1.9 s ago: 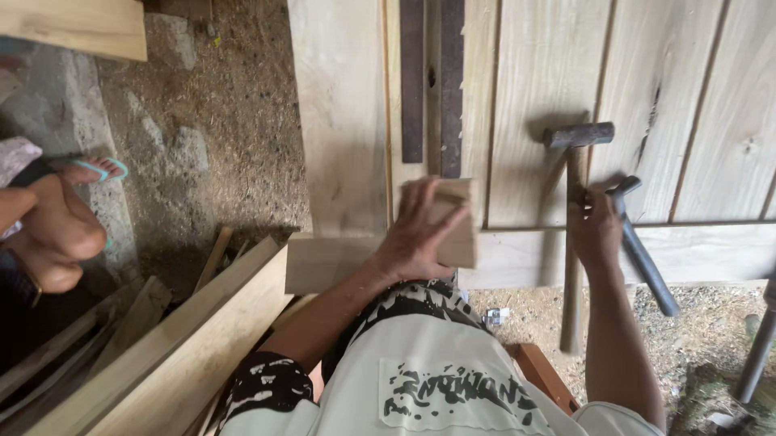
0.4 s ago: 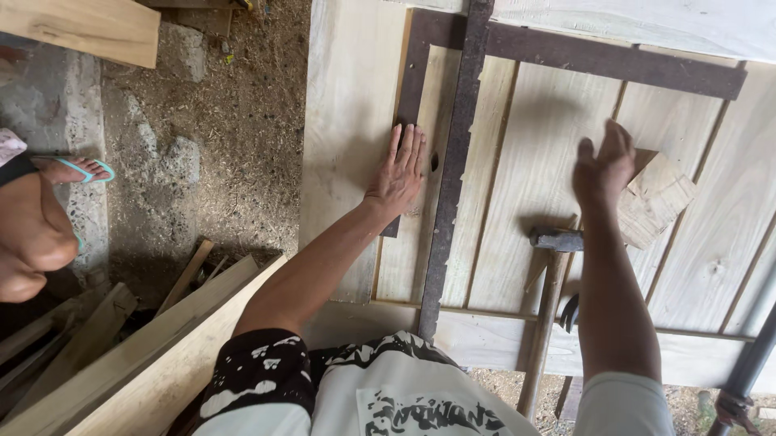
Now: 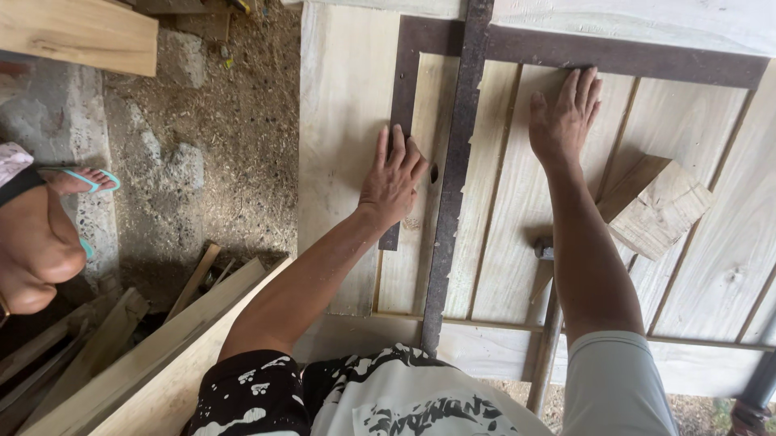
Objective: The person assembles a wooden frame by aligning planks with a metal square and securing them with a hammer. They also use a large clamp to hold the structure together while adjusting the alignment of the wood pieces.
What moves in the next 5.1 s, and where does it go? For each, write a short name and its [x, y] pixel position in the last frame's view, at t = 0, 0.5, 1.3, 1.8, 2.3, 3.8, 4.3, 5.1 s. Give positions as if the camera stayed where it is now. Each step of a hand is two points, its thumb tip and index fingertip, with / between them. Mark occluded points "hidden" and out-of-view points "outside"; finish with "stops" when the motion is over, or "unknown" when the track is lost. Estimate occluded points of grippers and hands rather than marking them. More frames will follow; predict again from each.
metal carpenter's square: [410, 55] [430, 38] [407, 175] [393, 234] stops
left hand: [413, 190]/[417, 149] [408, 183]/[413, 156] [397, 171]/[400, 126] [394, 169]/[397, 127] [339, 263]/[340, 241] [305, 310]/[307, 296] [308, 297]/[309, 283] [229, 247]/[234, 244]
right hand: [538, 99]/[581, 71] [534, 96]/[580, 71] [583, 239]/[589, 226] [568, 377]/[579, 366] [507, 415]/[517, 405] [452, 429]/[449, 419] [435, 408]/[430, 401] [311, 295]/[308, 301]

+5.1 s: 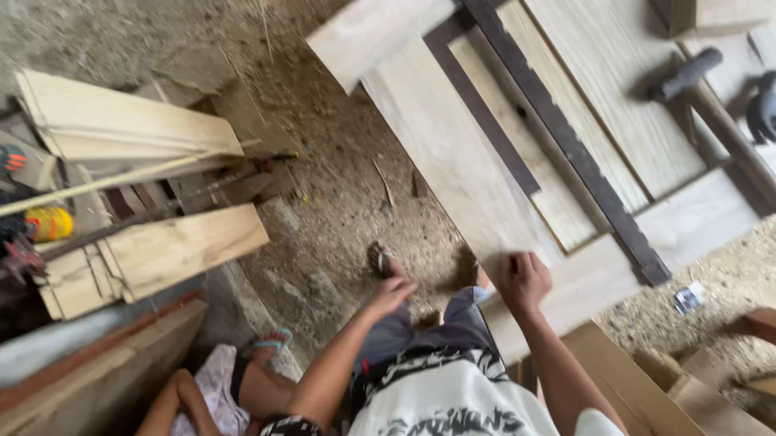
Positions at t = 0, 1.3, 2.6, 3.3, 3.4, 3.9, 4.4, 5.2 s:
long bar clamp with crank handle: [552, 121] [552, 121] outside outside outside outside outside outside
left hand: [413, 285]/[412, 285] outside outside outside outside outside outside outside
right hand: [508, 253]/[510, 259] [358, 45]/[351, 56] outside outside outside outside outside outside

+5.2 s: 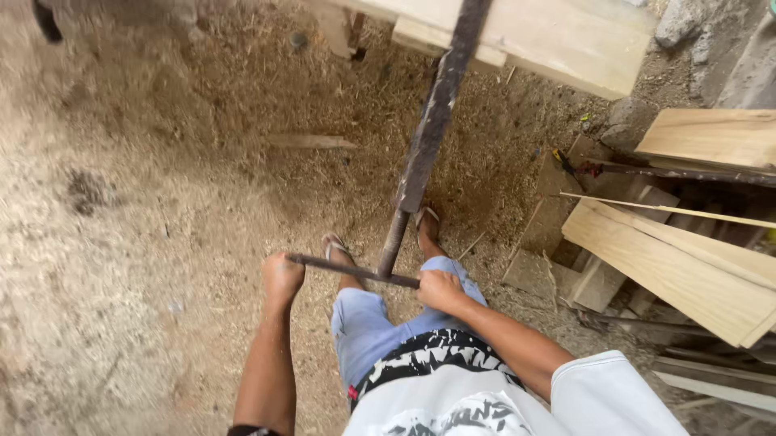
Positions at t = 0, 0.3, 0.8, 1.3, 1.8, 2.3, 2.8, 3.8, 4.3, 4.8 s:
long bar clamp with crank handle: [422, 157] [425, 163] [412, 158] [378, 159] [398, 170] [451, 157] [417, 158] [421, 152] stops
left hand: [298, 259]/[302, 258] [315, 245]/[316, 251] [392, 246]/[391, 248] [463, 291]/[466, 300] [484, 291]/[493, 311] [485, 293]/[490, 310] [482, 292]/[482, 298] [285, 286]/[293, 290] [301, 327]/[281, 348] [406, 361]/[391, 369]
right hand: [423, 289]/[423, 285] [413, 300]/[423, 289] [371, 326]/[378, 287] [286, 288]/[297, 284] [296, 275]/[314, 280] [349, 228]/[354, 220] [438, 123]/[415, 130] [489, 159]/[471, 160] [417, 404]/[407, 415] outside

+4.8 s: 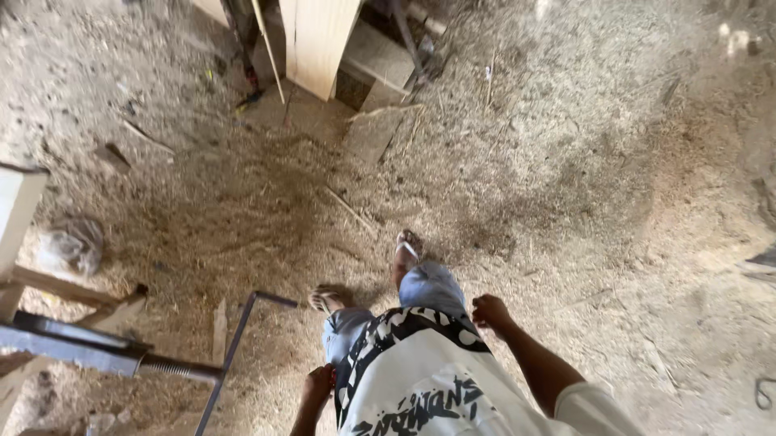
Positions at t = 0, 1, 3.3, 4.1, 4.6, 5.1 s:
long bar clamp with crank handle: [91, 351] [91, 351] [91, 351] [103, 352] [86, 353] outside
short wooden stick: hidden hidden hidden [226, 163] [94, 291] [65, 301]
left hand: [331, 355]/[338, 369] [344, 215]/[352, 229] [436, 231]/[446, 237] [291, 303]/[293, 306] [285, 285]/[295, 291] [252, 332]/[267, 331]
right hand: [470, 300]/[469, 304] [482, 185]/[483, 193] outside [249, 157]/[243, 156] [97, 275]/[108, 271] [60, 292]/[66, 288]

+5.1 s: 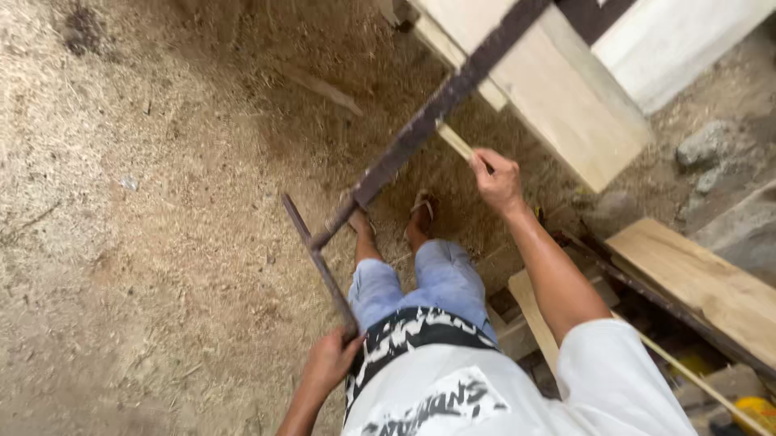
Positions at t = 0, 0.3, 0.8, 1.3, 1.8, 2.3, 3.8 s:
long bar clamp with crank handle: [398, 155] [375, 141] [370, 128] [374, 130] [378, 136] [356, 132] [399, 155]
short wooden stick: [458, 144] [454, 152] [456, 148] [445, 135] [428, 111] [431, 111] [438, 112]
left hand: [361, 337]/[353, 335] [258, 313]/[251, 307] [215, 235]/[218, 229] [218, 226]/[221, 224] [216, 232]/[223, 227] [238, 289]/[246, 287] [381, 278]/[386, 277]
right hand: [471, 154]/[471, 147] [467, 163]/[468, 158] [464, 156]/[467, 159] [458, 152]/[458, 159] [449, 133]/[450, 137] stops

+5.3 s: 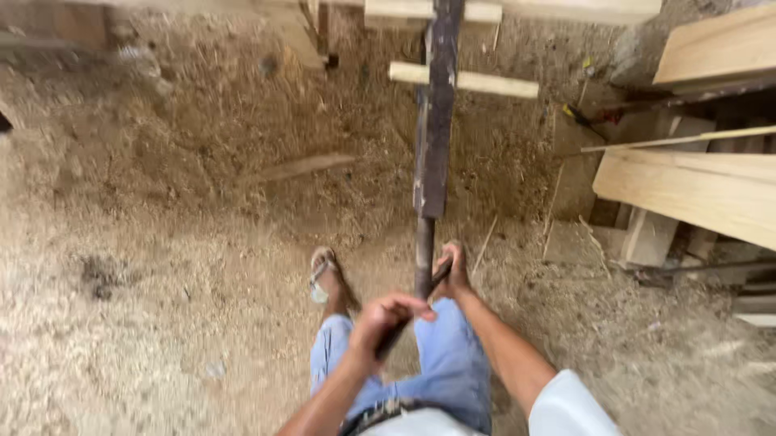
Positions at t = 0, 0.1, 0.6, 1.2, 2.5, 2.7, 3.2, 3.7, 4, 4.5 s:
long bar clamp with crank handle: [434, 151] [426, 151] [428, 162] [441, 169] [405, 159] [412, 163] [388, 164] [411, 168] [417, 158] [418, 190]
left hand: [389, 309]/[424, 309] [405, 311]/[435, 314] [433, 306]/[442, 312] [386, 247]/[406, 267] [308, 316]/[337, 372] [322, 317]/[350, 385] [374, 353]/[400, 403] [378, 351]/[391, 358] [374, 312]/[372, 308] [423, 241]/[436, 247]
right hand: [433, 252]/[440, 241] [423, 253]/[429, 242] [393, 267]/[396, 260] [431, 356]/[454, 340] [438, 286]/[437, 276] [426, 285]/[430, 279] [404, 274]/[413, 273] [431, 301]/[430, 288] [369, 435]/[388, 384] [372, 391]/[395, 390]

